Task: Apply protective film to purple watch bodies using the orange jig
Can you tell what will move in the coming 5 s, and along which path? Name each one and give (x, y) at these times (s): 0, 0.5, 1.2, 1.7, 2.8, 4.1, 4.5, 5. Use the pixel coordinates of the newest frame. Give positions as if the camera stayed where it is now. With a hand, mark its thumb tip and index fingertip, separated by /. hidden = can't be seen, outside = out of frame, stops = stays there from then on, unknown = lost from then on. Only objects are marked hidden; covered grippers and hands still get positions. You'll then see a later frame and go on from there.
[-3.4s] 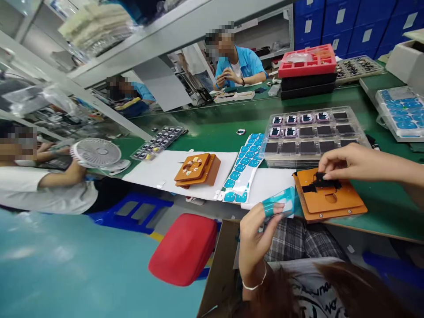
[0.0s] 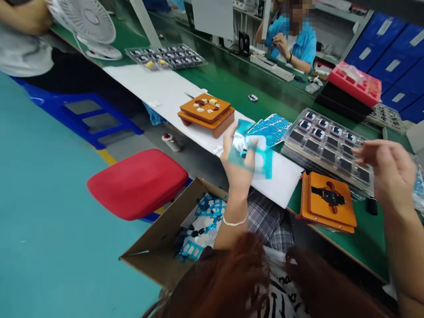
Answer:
blue film sheet with white cutouts: (251, 155) (255, 151) (261, 154) (262, 160) stops
purple watch body: (319, 133) (319, 133) (334, 135) (343, 190) (333, 195) stops
left hand: (255, 141)/(240, 120) (262, 164)/(258, 155) (279, 180)/(277, 166) (321, 213)/(325, 178) (319, 226)/(323, 173) (317, 227)/(318, 170) stops
right hand: (378, 148)/(361, 144) (316, 141)/(318, 140) (325, 138)/(333, 134) (351, 185)/(348, 184) (333, 202)/(336, 198) (349, 193)/(347, 193) (306, 195)/(291, 173) (347, 183)/(338, 169)

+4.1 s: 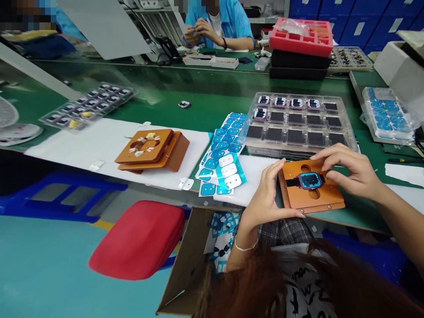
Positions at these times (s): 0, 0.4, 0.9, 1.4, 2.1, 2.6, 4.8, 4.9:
purple watch body: (310, 180) (310, 180) (310, 180) (312, 178) (293, 230) (292, 229) (279, 218) (275, 217)
white film piece with holes: hidden hidden hidden hidden (294, 239) (293, 238) hidden (319, 169)
left hand: (305, 220)/(285, 161) (303, 218)/(285, 162) (303, 219)/(284, 163) (311, 224)/(289, 172) (310, 292)/(289, 208) (314, 279)/(294, 205) (286, 261)/(279, 192) (261, 254)/(278, 189)
right hand: (322, 174)/(321, 173) (280, 196)/(255, 180) (309, 172)/(293, 161) (312, 187)/(310, 175) (301, 231)/(287, 212) (315, 223)/(297, 236) unknown

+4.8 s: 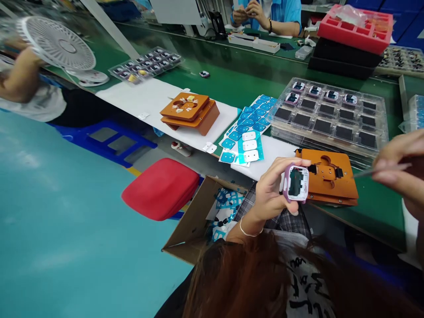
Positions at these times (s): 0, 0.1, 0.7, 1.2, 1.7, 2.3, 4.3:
purple watch body: (296, 183) (292, 181) (284, 163) (302, 186) (306, 195) (307, 194) (315, 208)
white film piece with holes: hidden (346, 151) (308, 156) stops
left hand: (293, 220)/(301, 163) (273, 207)/(299, 161) (263, 161)/(295, 148) (314, 227)/(300, 167) (318, 230)/(309, 177) (318, 229)/(311, 175) (307, 221)/(340, 206)

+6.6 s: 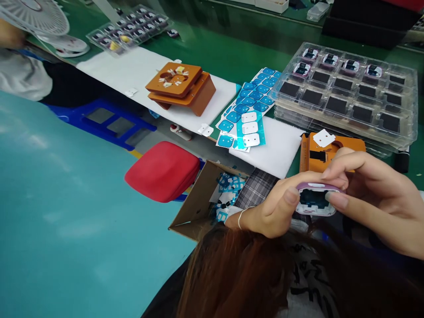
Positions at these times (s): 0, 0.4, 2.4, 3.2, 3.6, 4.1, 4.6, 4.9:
blue film sheet with white cutouts: (250, 129) (250, 129) (250, 132) (265, 130) (263, 128) (268, 132) stops

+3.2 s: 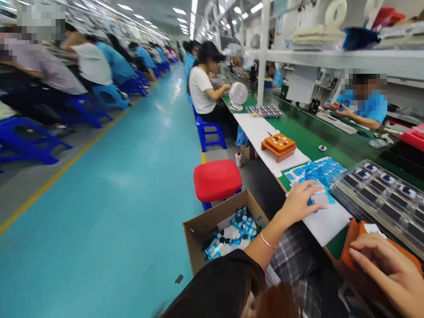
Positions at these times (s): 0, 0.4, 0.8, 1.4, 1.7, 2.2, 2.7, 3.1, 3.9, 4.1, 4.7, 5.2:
purple watch body: outside outside outside outside outside outside outside outside outside outside outside (402, 254)
white film piece with holes: hidden hidden hidden hidden (342, 219) (389, 248) hidden hidden hidden hidden hidden hidden
left hand: (327, 210)/(322, 189) (320, 205)/(319, 197) (329, 216)/(324, 207) (331, 220)/(333, 214) (318, 210)/(328, 209) (346, 253)/(343, 233) (371, 273)/(369, 253) (373, 278)/(374, 259) (392, 289)/(389, 263) (398, 292)/(391, 267) (388, 284)/(384, 265) (387, 285)/(383, 264)
right hand: (351, 253)/(349, 251) (351, 246)/(347, 249) (353, 244)/(349, 247) (348, 234)/(336, 226) (361, 238)/(347, 232) (394, 245)/(383, 236) (394, 256)/(381, 256) (398, 262)/(380, 261) outside (420, 209)/outside outside (408, 263)/(395, 248)

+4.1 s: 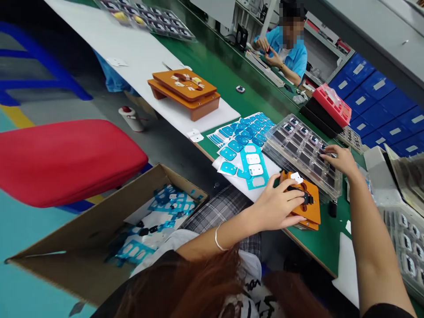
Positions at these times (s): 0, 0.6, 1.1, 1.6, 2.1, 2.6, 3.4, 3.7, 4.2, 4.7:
purple watch body: (323, 148) (333, 155) (310, 192) (309, 192) (311, 187) (307, 193) (301, 195) stops
left hand: (306, 220)/(303, 203) (301, 218)/(299, 204) (301, 218)/(299, 204) (300, 218)/(299, 202) (305, 220)/(299, 201) (300, 213)/(295, 195) (290, 194)/(289, 187) (286, 190)/(288, 183) (272, 176)/(277, 172) (278, 184)/(281, 180)
right hand: (320, 154)/(324, 151) (334, 155)/(335, 149) (313, 197)/(306, 188) (310, 200)/(310, 193) (311, 196)/(314, 191) (308, 201)/(308, 193) (300, 201)/(301, 194) (303, 199)/(306, 183) (276, 194)/(274, 164) (305, 199)/(307, 190)

